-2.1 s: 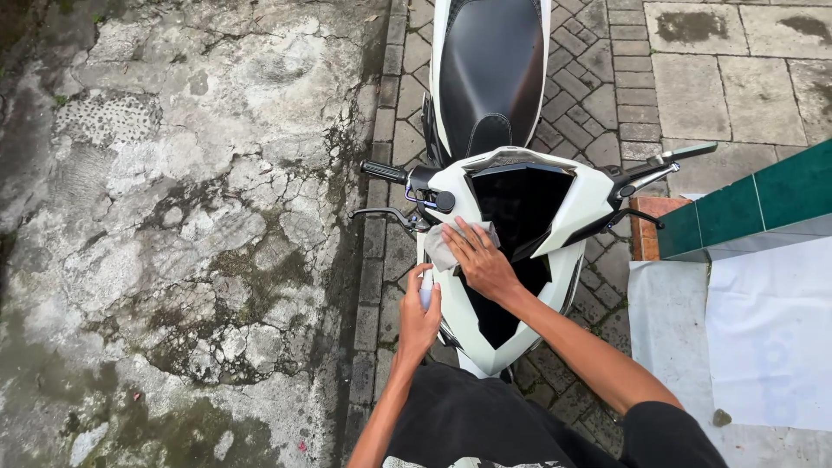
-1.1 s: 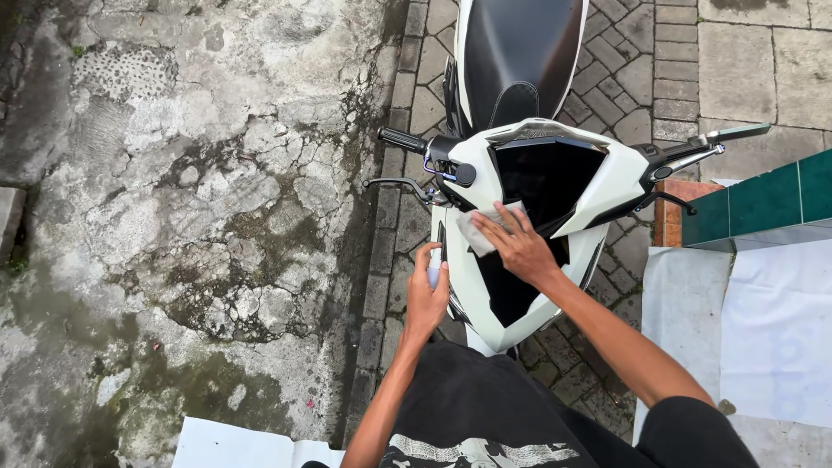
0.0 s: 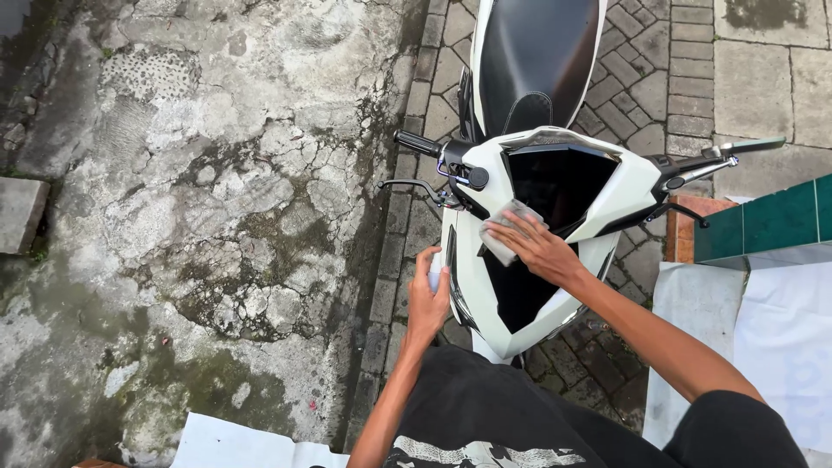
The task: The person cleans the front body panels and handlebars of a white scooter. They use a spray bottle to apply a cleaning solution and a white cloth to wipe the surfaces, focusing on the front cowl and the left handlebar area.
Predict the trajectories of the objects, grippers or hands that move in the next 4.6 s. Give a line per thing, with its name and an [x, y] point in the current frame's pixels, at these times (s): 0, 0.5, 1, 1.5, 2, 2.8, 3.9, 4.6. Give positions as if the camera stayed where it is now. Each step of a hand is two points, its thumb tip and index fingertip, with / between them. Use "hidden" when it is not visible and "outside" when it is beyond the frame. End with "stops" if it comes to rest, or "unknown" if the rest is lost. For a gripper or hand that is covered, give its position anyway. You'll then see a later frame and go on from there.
white cleaning cloth: [510, 231] [475, 225] [441, 199] [507, 250] [500, 280] [493, 213] [491, 223] [521, 228]
small white spray bottle: [435, 270] [441, 277] [442, 276] [446, 280] [449, 287] [431, 284] [441, 281] [445, 283]
left hand: [444, 271]/[441, 250] [452, 276]/[450, 256] [451, 277]/[450, 257] [455, 279]/[455, 259] [459, 287]/[459, 265] [440, 281]/[437, 261] [451, 282]/[449, 261] [454, 282]/[453, 262]
right hand: [520, 242]/[490, 226] [468, 233]/[446, 211] [436, 202]/[425, 175] [508, 258]/[488, 239] [516, 281]/[507, 283] [505, 230]/[482, 209] [500, 236]/[473, 221] [518, 243]/[497, 227]

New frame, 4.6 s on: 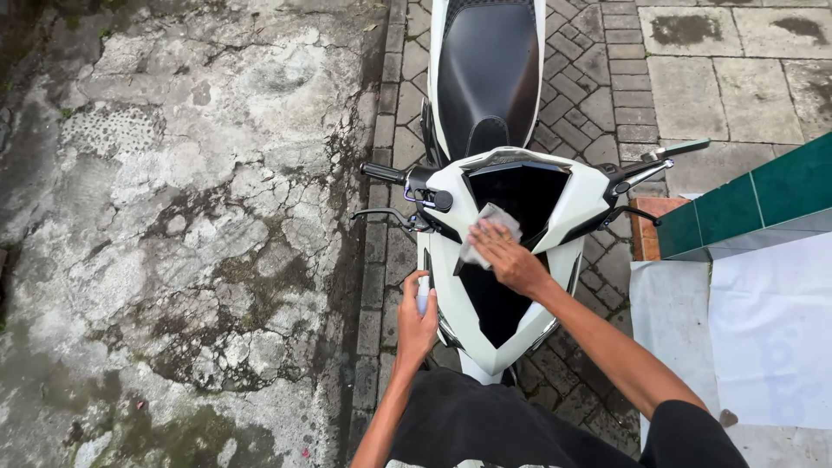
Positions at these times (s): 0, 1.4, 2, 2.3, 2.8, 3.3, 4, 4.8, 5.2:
white cleaning cloth: [490, 234] [431, 176] [431, 181] [440, 188] [417, 182] [412, 197] [445, 268] [445, 172] [472, 195]
small white spray bottle: [422, 295] [411, 291] [404, 291] [402, 292] [407, 286] [398, 288] [408, 286] [403, 290] [403, 293]
left hand: [431, 292]/[428, 273] [421, 286]/[416, 268] [413, 287]/[405, 270] [411, 287]/[404, 271] [416, 283]/[410, 265] [407, 286]/[400, 268] [416, 284]/[410, 266] [412, 289]/[403, 269] [413, 290]/[408, 273]
right hand: [489, 249]/[467, 235] [446, 169]/[439, 171] [448, 175]/[426, 175] [453, 182]/[437, 183] [409, 197]/[406, 172] [408, 214]/[400, 197] [465, 260]/[451, 252] [475, 170]/[447, 167] [495, 212]/[470, 195]

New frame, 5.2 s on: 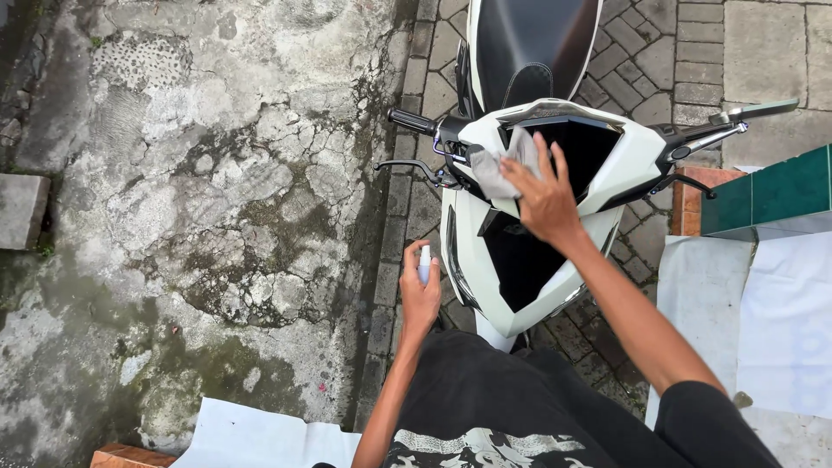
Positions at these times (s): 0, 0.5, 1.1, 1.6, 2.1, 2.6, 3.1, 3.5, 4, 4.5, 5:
white cleaning cloth: [503, 165] [508, 226] [611, 195] [506, 305] [602, 229] [557, 137] [514, 166] [524, 219] [550, 271] [606, 180] [522, 256]
small white spray bottle: [424, 264] [426, 262] [431, 270] [436, 266] [434, 267] [426, 270] [435, 267] [439, 265] [442, 265] [446, 270] [471, 270]
left hand: [434, 261]/[430, 243] [437, 261]/[434, 242] [441, 271]/[440, 251] [446, 268]/[443, 250] [446, 268]/[443, 248] [437, 268]/[432, 248] [446, 268]/[444, 248] [450, 265]/[447, 245] [452, 265]/[452, 247] [456, 271]/[457, 252] [482, 273]/[482, 250]
right hand: [526, 185]/[501, 165] [519, 248]/[502, 221] [632, 210]/[631, 202] [519, 292]/[512, 293] [620, 235]/[606, 244] [529, 145]/[530, 117] [493, 183]/[474, 155] [517, 236]/[494, 211] [581, 268]/[563, 274] [576, 186]/[590, 155] [514, 275]/[510, 248]

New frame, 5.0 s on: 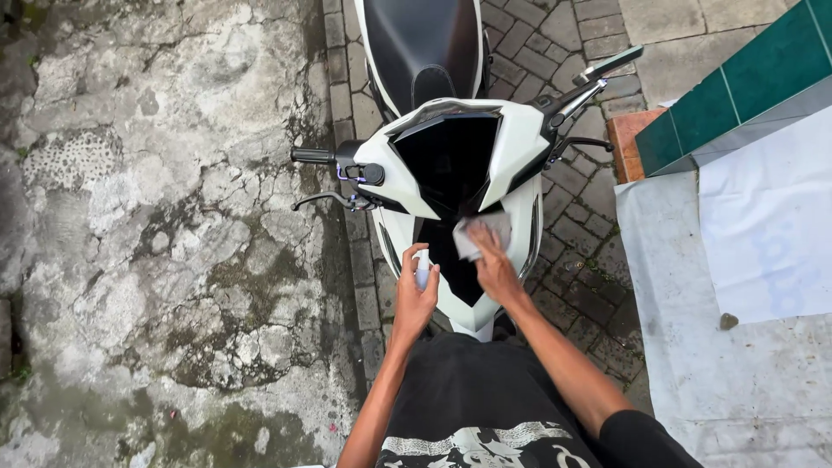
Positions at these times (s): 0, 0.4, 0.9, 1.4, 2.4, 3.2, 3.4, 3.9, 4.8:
white cleaning cloth: [481, 235] [530, 207] [512, 190] [518, 266] [541, 234] [548, 224] [555, 215] [563, 155] [565, 181]
small white spray bottle: [422, 268] [421, 270] [438, 270] [459, 233] hidden [488, 153] [483, 151] [469, 179] [441, 234]
left hand: [434, 268]/[427, 246] [433, 270]/[427, 246] [448, 271]/[447, 248] [474, 232]/[464, 206] [504, 154]/[503, 129] [512, 153]/[506, 127] [504, 151]/[498, 129] [505, 160]/[496, 129] [457, 226]/[448, 202]
right hand: [479, 256]/[466, 231] [550, 204]/[529, 226] [499, 206]/[496, 176] [527, 245]/[517, 254] [553, 229]/[552, 258] [564, 222]/[563, 252] [568, 217]/[559, 247] [539, 168]/[522, 191] [560, 183]/[543, 186]

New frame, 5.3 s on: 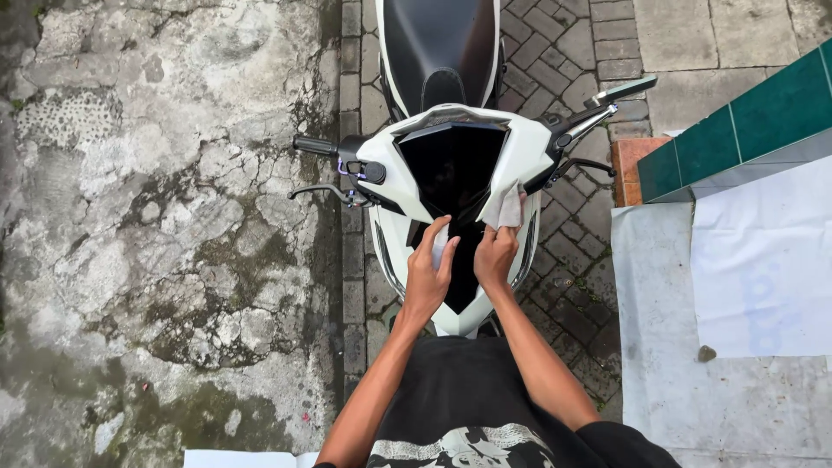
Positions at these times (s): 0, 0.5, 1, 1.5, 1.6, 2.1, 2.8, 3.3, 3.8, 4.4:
white cleaning cloth: [504, 207] [585, 148] [529, 143] [504, 202] [490, 220] [574, 172] [498, 222] [626, 118] [564, 135] [562, 152]
left hand: [454, 241]/[450, 216] [454, 249]/[450, 227] [441, 248]/[436, 226] [451, 249]/[446, 227] [452, 251]/[448, 229] [452, 254]/[448, 233] [452, 250]/[447, 230] [451, 253]/[448, 233] [449, 244]/[447, 223] [463, 241]/[461, 219]
right hand: [490, 216]/[509, 194] [559, 161]/[540, 177] [505, 164]/[511, 127] [490, 222]/[491, 191] [480, 241]/[477, 211] [559, 193]/[543, 215] [498, 240]/[503, 260] [598, 126]/[573, 140] [544, 166]/[539, 162] [550, 184]/[552, 149]

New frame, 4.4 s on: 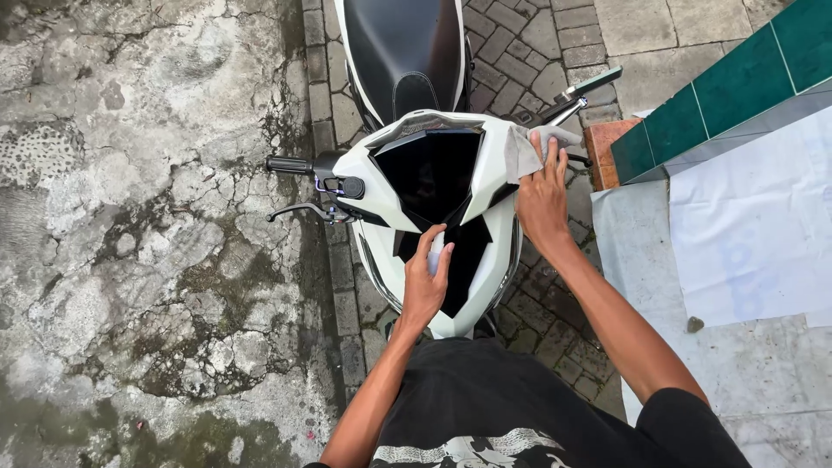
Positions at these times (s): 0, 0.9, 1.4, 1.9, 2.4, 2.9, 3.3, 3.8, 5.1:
white cleaning cloth: [537, 149] [560, 131] [563, 140] [531, 148] [598, 146] [573, 130] [607, 105] [556, 109] [571, 123]
small white spray bottle: [435, 252] [418, 260] [411, 258] [427, 255] [432, 258] [420, 258] stops
left hand: [449, 249]/[445, 226] [431, 254]/[425, 234] [425, 249]/[419, 229] [441, 249]/[437, 228] [445, 252]/[441, 231] [432, 252]/[427, 231] [434, 249]/[429, 229] [433, 246]/[427, 226] [438, 250]/[434, 229]
right hand: [529, 181]/[526, 148] [593, 112]/[576, 121] [577, 140]/[556, 139] [510, 163]/[501, 186] [624, 134]/[613, 138] [603, 118]/[587, 142] [621, 96]/[596, 112] [539, 125]/[546, 90] [563, 152]/[548, 120]

